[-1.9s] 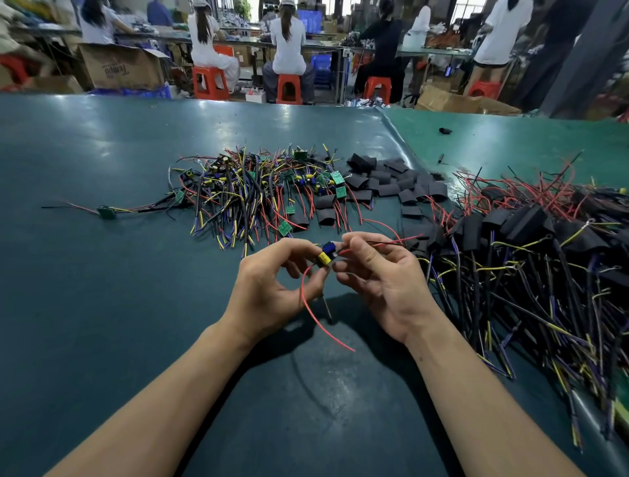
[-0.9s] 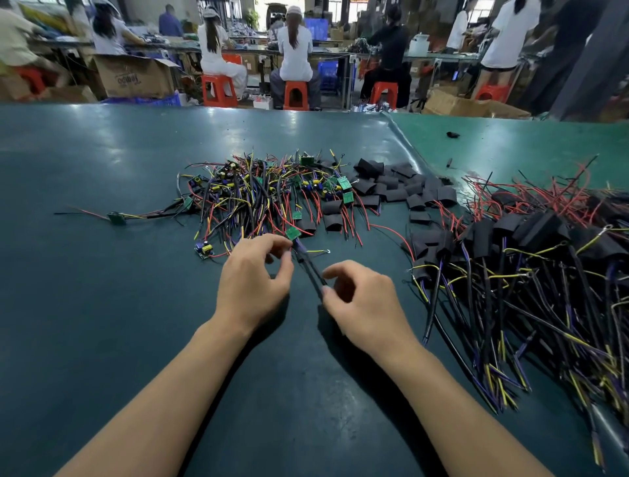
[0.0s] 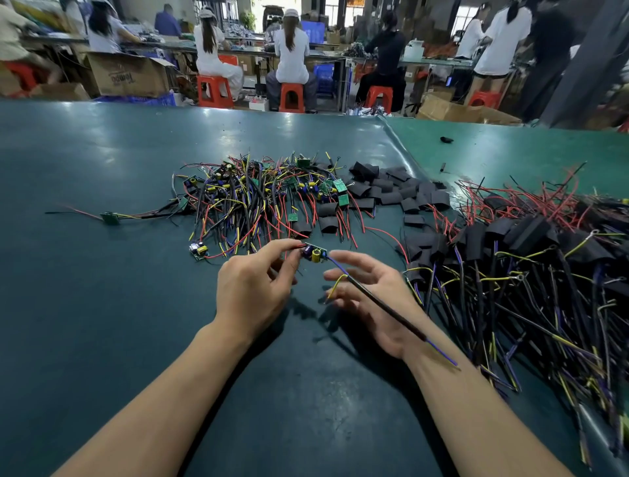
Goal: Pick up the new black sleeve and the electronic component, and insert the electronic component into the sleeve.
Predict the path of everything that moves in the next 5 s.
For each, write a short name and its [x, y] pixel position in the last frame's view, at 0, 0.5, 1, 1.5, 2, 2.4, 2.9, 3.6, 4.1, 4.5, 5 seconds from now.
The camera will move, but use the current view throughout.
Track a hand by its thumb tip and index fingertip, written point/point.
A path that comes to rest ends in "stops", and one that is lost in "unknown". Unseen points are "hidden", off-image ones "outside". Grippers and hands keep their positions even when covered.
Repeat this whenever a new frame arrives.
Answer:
small circuit board with wires: [313, 254] [394, 245] [400, 258] [383, 268] [371, 271] [401, 272] [386, 276] [411, 261] [421, 255] [403, 257] [402, 255]
black sleeve: hidden hidden hidden hidden hidden hidden [403, 190] [293, 262] [301, 268] [290, 252] [293, 258]
left hand: [298, 249]/[302, 242] [310, 265]/[312, 243] [306, 279]/[307, 270] [307, 281]/[309, 274] [359, 234]/[361, 229] [414, 245]/[422, 234] [404, 200]/[402, 178] [293, 275]/[296, 233] [302, 282]/[303, 238] [294, 266]/[288, 222] [299, 271]/[293, 227]
right hand: [335, 290]/[329, 256] [401, 237]/[387, 238] [378, 257]/[386, 244] [364, 264]/[367, 259] [347, 264]/[355, 263] [372, 291]/[364, 276] [352, 280]/[349, 276] [384, 248]/[387, 247] [394, 238]/[399, 237] [378, 245]/[381, 241] [375, 244]/[379, 239]

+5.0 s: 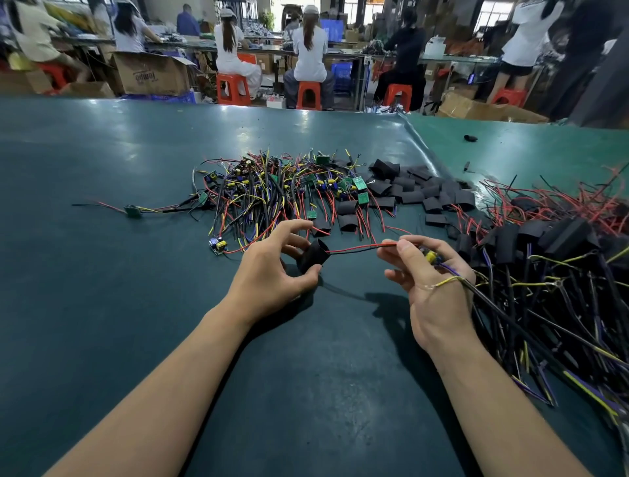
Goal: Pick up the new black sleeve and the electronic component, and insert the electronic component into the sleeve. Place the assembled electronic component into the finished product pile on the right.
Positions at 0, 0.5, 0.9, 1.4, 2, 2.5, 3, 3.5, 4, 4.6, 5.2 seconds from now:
small circuit board with wires: [430, 256] [373, 274] [367, 270] [363, 273] [363, 266] [363, 267] hidden hidden hidden hidden hidden
black sleeve: [313, 256] [344, 272] [339, 274] [344, 275] [344, 269] [345, 272] [471, 235] stops
left hand: [319, 269]/[314, 224] [343, 285]/[350, 243] [341, 285]/[351, 245] [344, 286]/[348, 257] [344, 283]/[351, 251] [345, 285]/[352, 250] [333, 258]/[330, 236] [286, 252]/[283, 245] [269, 244]/[263, 243] [267, 218]/[265, 223] [338, 297]/[349, 296]
right hand: [400, 243]/[404, 238] [375, 258]/[363, 254] [372, 255]/[377, 260] [363, 272]/[362, 259] [358, 274]/[361, 249] [367, 255]/[341, 274] [458, 233]/[449, 231] [393, 242]/[365, 275] [362, 258]/[360, 290] [358, 261]/[349, 280] [353, 282]/[369, 239]

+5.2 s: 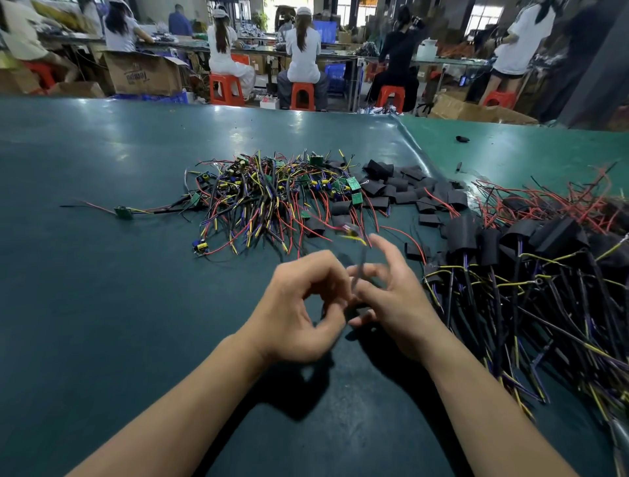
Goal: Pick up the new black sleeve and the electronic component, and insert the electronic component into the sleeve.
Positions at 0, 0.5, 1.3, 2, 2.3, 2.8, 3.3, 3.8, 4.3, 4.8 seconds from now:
small circuit board with wires: [351, 232] [377, 262] [362, 265] [410, 240] [396, 248] [436, 230] [379, 257] [392, 254] [414, 251] [413, 251]
black sleeve: hidden hidden hidden [349, 222] [349, 222] [356, 210] [301, 285] [290, 272] [292, 264] [289, 257]
left hand: [331, 298]/[342, 296] [308, 237]/[313, 271] [310, 238]/[309, 275] [299, 241]/[297, 235] [316, 214]/[316, 204] [347, 214]/[359, 209] [288, 294]/[295, 273] [300, 280]/[301, 254] [298, 273]/[295, 243] [295, 265]/[292, 235]
right hand: [347, 282]/[362, 238] [411, 231]/[392, 256] [388, 247]/[395, 236] [434, 236]/[426, 229] [447, 232]/[414, 227] [477, 238]/[445, 222] [446, 234]/[393, 231] [371, 251]/[373, 243] [385, 244]/[395, 239] [383, 247]/[391, 239]

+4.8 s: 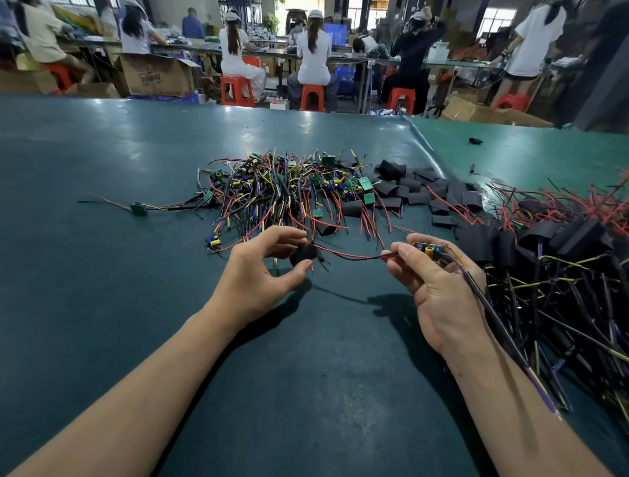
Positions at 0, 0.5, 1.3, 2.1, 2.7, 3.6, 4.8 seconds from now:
small circuit board with wires: [429, 252] [400, 258] [351, 269] [354, 272] [356, 274] [361, 276] hidden
black sleeve: [304, 255] [326, 272] [332, 273] [339, 275] [341, 277] [347, 280] hidden
left hand: [309, 263]/[306, 233] [328, 284]/[332, 255] [335, 283]/[338, 256] [343, 283]/[350, 258] [343, 288]/[340, 261] [342, 293]/[341, 269] [312, 258]/[310, 245]
right hand: [399, 247]/[407, 239] [375, 257]/[392, 243] [357, 266]/[364, 268] [359, 250]/[346, 270] [373, 245]/[354, 272] [385, 240]/[360, 271] [465, 240]/[443, 242]

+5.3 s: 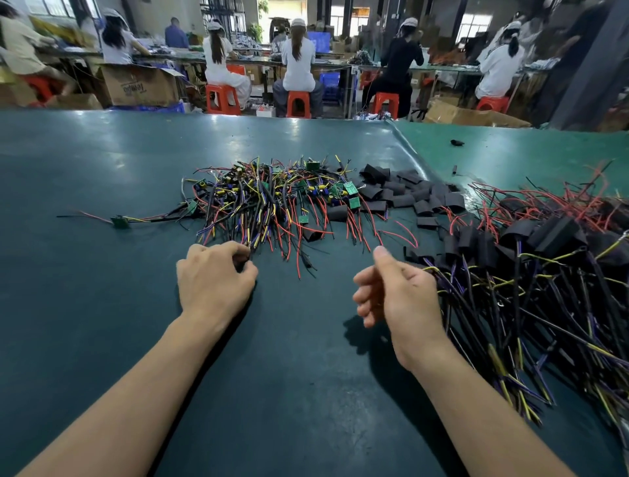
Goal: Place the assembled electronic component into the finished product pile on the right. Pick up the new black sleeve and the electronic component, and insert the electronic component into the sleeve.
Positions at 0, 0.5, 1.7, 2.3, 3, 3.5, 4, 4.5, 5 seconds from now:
small circuit board with wires: hidden hidden [332, 284] [450, 237] [526, 236] [520, 237] [513, 238] [498, 234] [488, 234]
left hand: [247, 257]/[247, 248] [276, 270]/[275, 251] [318, 338]/[323, 332] [283, 265]/[298, 262] [347, 264]/[314, 275] [405, 245]/[424, 248] [415, 208]/[411, 190] [391, 226]/[390, 226] [354, 251]/[359, 246]
right hand: [378, 247]/[359, 282] [361, 252]/[347, 289] [325, 300]/[314, 265] [428, 222]/[427, 228] [499, 223]/[520, 226] unknown

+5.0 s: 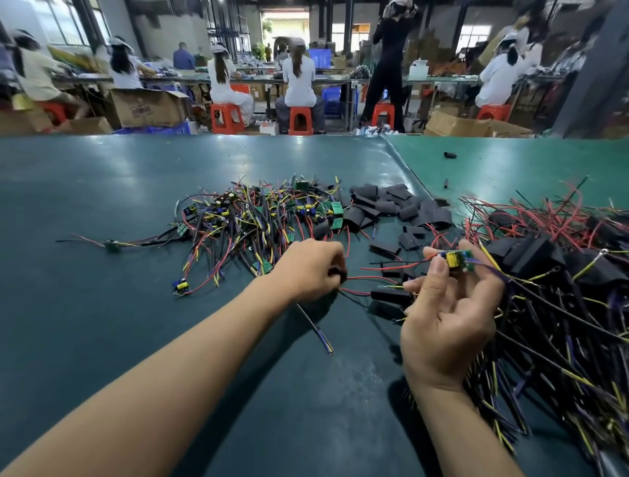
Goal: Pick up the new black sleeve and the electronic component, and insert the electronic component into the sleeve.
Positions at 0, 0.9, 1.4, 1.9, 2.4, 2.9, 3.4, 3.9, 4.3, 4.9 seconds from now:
small circuit board with wires: [456, 260] [423, 270] [406, 270] [405, 273] [419, 275] [415, 275] [350, 283] [317, 288] [322, 293] [324, 289]
black sleeve: [337, 274] [282, 293] [282, 288] [285, 282] [285, 287] [288, 289] [305, 293] [301, 294] [302, 298] [308, 296]
left hand: [338, 272]/[344, 267] [283, 303]/[287, 273] [284, 298]/[286, 266] [287, 292]/[281, 255] [289, 298]/[287, 256] [288, 298]/[290, 256] [306, 304]/[311, 271] [311, 301]/[317, 273] [309, 304]/[318, 276] [314, 304]/[324, 270]
right hand: [445, 261]/[464, 244] [394, 268]/[411, 252] [375, 273]/[387, 253] [375, 276]/[385, 258] [385, 275]/[395, 259] [384, 279]/[392, 263] [356, 273]/[333, 270] [326, 291]/[335, 282] [331, 293]/[334, 289] [328, 292]/[332, 283]

